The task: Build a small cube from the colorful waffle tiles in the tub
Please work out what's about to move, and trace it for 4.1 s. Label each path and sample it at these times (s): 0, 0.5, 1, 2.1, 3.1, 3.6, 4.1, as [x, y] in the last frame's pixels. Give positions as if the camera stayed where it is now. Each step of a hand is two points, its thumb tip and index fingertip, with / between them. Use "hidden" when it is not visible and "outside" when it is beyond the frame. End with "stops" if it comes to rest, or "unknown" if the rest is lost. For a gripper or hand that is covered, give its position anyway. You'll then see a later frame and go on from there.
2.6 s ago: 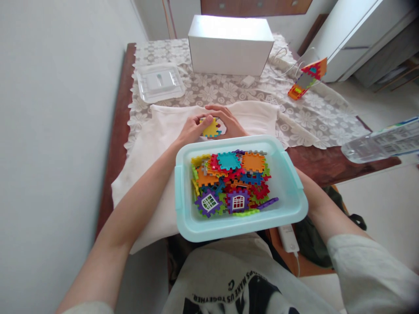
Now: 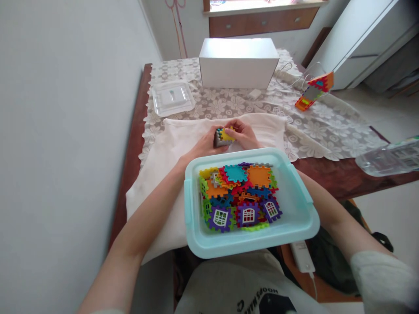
left hand: [227, 150]/[224, 131] [230, 150]/[225, 131] [231, 141]/[224, 130] [226, 132]/[220, 131] [225, 132]/[218, 132] [228, 143]/[227, 129] [226, 142]/[217, 131]
right hand: [222, 133]/[229, 131] [224, 124]/[231, 127] [219, 126]/[229, 130] [221, 127]/[225, 130] [223, 132]/[224, 131] [223, 137]/[225, 130] [218, 138]/[223, 132]

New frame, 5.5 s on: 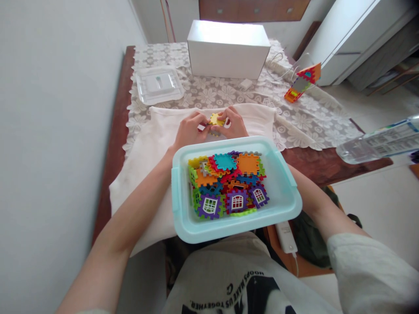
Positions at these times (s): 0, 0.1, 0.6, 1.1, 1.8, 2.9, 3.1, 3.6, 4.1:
left hand: [211, 128]/[208, 128] [210, 128]/[208, 127] [208, 130]/[212, 126] [212, 127]/[208, 128] [210, 128]/[211, 131] [216, 135]/[215, 122] [212, 133]/[210, 123] [214, 134]/[209, 125] [213, 135]/[206, 123]
right hand: [208, 126]/[220, 124] [209, 129]/[220, 124] [214, 133]/[218, 126] [214, 131]/[217, 128] [214, 130]/[214, 127] [218, 136]/[213, 122] [217, 134]/[215, 122] stops

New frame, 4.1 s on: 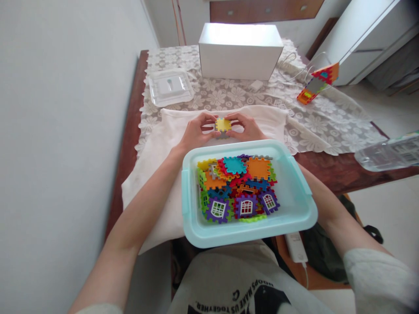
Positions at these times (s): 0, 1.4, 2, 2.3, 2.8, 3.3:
left hand: [222, 137]/[215, 124] [224, 135]/[218, 110] [224, 136]/[224, 118] [225, 136]/[223, 121] [226, 139]/[225, 125] [225, 139]/[223, 117]
right hand: [225, 135]/[224, 122] [222, 134]/[222, 112] [224, 137]/[223, 115] [223, 136]/[223, 117] [222, 136]/[224, 122] [220, 136]/[227, 119]

